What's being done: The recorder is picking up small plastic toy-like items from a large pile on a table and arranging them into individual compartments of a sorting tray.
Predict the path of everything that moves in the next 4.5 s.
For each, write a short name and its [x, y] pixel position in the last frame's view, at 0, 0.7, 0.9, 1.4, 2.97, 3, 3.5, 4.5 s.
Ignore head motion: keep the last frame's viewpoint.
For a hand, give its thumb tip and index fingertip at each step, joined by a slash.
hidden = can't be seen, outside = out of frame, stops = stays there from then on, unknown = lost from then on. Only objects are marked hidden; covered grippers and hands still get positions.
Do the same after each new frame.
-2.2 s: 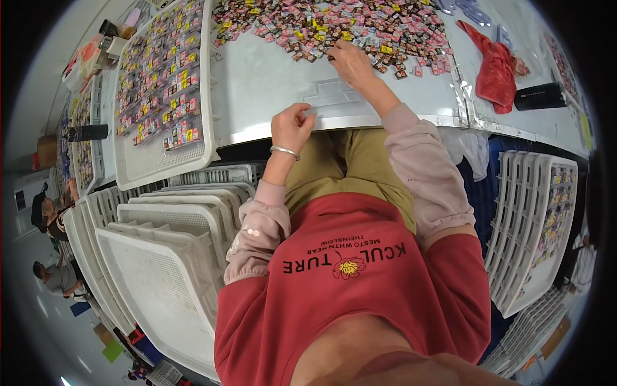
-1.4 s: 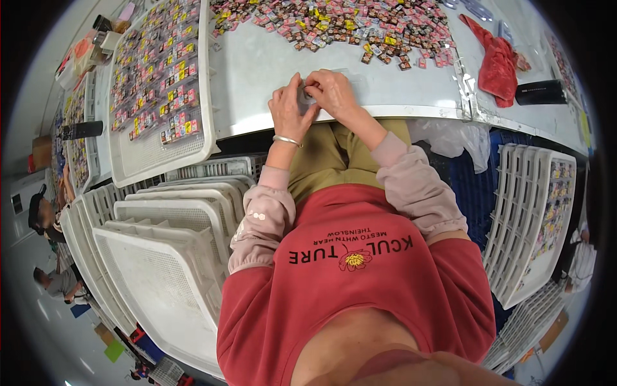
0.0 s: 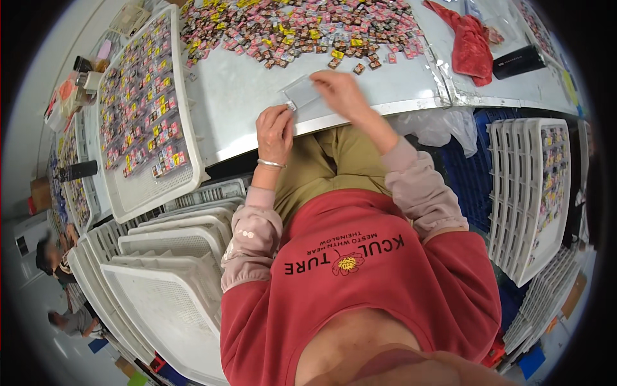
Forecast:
pink toy tile: hidden [343, 72] [303, 94] [299, 101] [299, 101] [299, 101] [299, 101] hidden
left hand: [291, 120]/[290, 109] [277, 113]/[274, 99] [294, 116]/[294, 101] [298, 118]/[299, 105] [300, 115]/[302, 103] [300, 116]/[302, 103] [277, 110]/[273, 97] [294, 102]/[292, 90]
right hand: [319, 84]/[314, 80] [340, 75]/[339, 70] [300, 90]/[299, 85] [333, 55]/[332, 51] [312, 68]/[303, 66] [312, 60]/[302, 57] [301, 60]/[294, 56] [352, 63]/[350, 55]

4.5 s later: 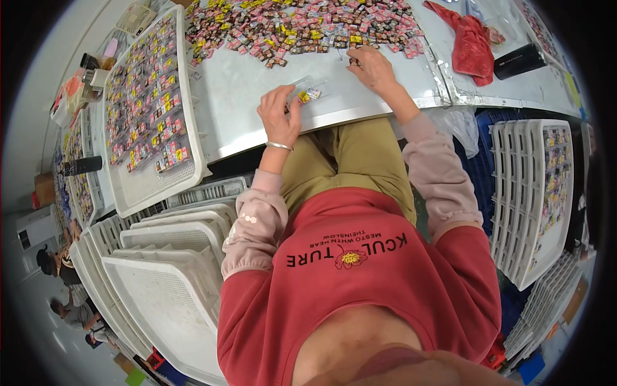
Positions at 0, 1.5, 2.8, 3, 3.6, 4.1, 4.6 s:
left hand: [295, 99]/[293, 88] [311, 111]/[306, 90] [311, 116]/[308, 96] [311, 116]/[309, 96] [304, 115]/[300, 92] [319, 98]/[312, 90] [314, 96]/[311, 91]
right hand: [353, 62]/[351, 54] [318, 97]/[320, 92] [319, 94]/[316, 87] [318, 87]/[316, 85] [307, 46]/[300, 41] [306, 52]/[299, 47] [327, 82]/[325, 77]

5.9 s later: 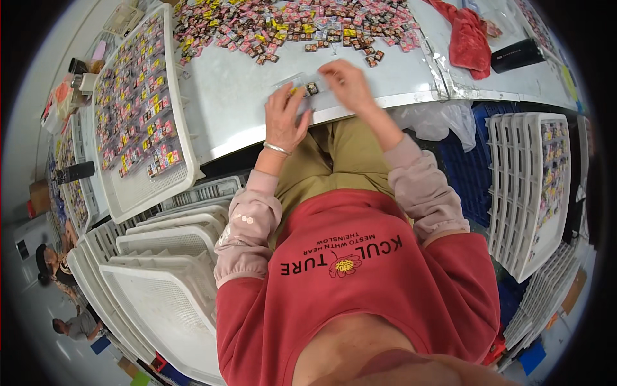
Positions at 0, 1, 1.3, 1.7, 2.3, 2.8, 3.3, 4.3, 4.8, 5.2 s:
brown picture toy tile: hidden hidden hidden hidden hidden hidden [309, 48] [281, 88] stops
pink toy tile: hidden hidden hidden hidden hidden hidden hidden hidden [353, 24] [306, 48]
left hand: [304, 109]/[303, 91] [302, 114]/[300, 93] [301, 113]/[297, 91] [301, 114]/[299, 92] [302, 115]/[298, 95] [319, 110]/[315, 86] [318, 111]/[308, 85] [296, 116]/[291, 96] [292, 118]/[281, 98] [293, 106]/[283, 88]
right hand: [323, 78]/[319, 75] [321, 81]/[323, 84] [331, 84]/[325, 80] [330, 80]/[322, 71] [328, 87]/[325, 82] [335, 96]/[322, 80] [313, 48]/[311, 45] [294, 88]/[284, 83] [354, 25]/[354, 19] [312, 52]/[308, 48]

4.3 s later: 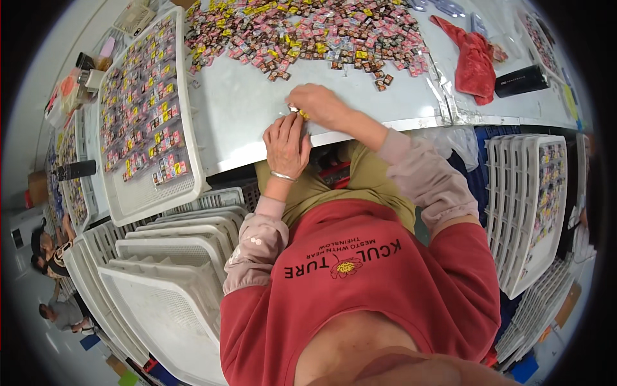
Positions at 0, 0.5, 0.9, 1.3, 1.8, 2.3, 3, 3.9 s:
clear plastic compartment tray: [294, 111] [294, 111] [294, 111] [294, 111] [294, 111] [294, 111] [306, 111] [276, 102]
pink toy tile: hidden [365, 44] [319, 68] [294, 106] [303, 102] [303, 102] hidden hidden
pale blue toy tile: hidden hidden hidden hidden [333, 52] [327, 72] [309, 102] hidden
left hand: [304, 136]/[301, 116] [300, 137]/[291, 117] [302, 126]/[294, 107] [308, 129]/[298, 111] [299, 123]/[288, 104] [286, 123]/[279, 107] [309, 125]/[302, 106] [245, 97]/[256, 89]
right hand: [303, 106]/[294, 101] [365, 46]/[366, 39] [324, 72]/[320, 68] [300, 104]/[300, 101] [336, 55]/[334, 48] [328, 68]/[325, 62] [318, 101]/[309, 101] [325, 75]/[325, 76]

